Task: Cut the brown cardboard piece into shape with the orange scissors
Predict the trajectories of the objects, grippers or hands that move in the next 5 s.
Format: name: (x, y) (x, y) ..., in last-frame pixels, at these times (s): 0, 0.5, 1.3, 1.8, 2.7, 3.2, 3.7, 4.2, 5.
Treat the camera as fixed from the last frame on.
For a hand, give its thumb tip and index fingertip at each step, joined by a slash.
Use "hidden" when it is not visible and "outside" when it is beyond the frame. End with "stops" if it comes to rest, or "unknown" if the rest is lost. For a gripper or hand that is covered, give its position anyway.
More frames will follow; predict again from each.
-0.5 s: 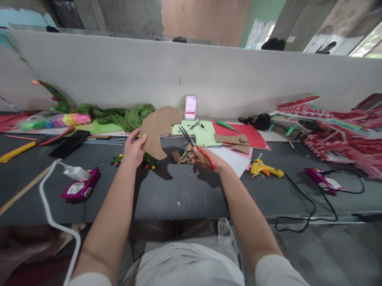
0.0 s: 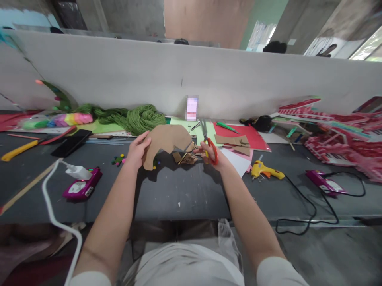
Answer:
brown curved cardboard piece: (167, 138) (170, 146) (155, 125) (142, 122) (150, 123) (150, 124) stops
orange-handled scissors: (208, 143) (203, 142) (200, 146) (182, 159) stops
left hand: (152, 139)/(148, 132) (153, 136)/(156, 137) (171, 139)/(168, 146) (155, 133)/(154, 140) (162, 137)/(161, 146) (164, 138)/(163, 146) (163, 139)/(162, 147) (165, 140)/(162, 149) (167, 142)/(163, 150)
right hand: (198, 142)/(200, 149) (191, 153)/(198, 151) (186, 149)/(192, 152) (176, 167)/(186, 169) (177, 163)/(185, 166) (176, 162)/(184, 165) (175, 163)/(186, 168) stops

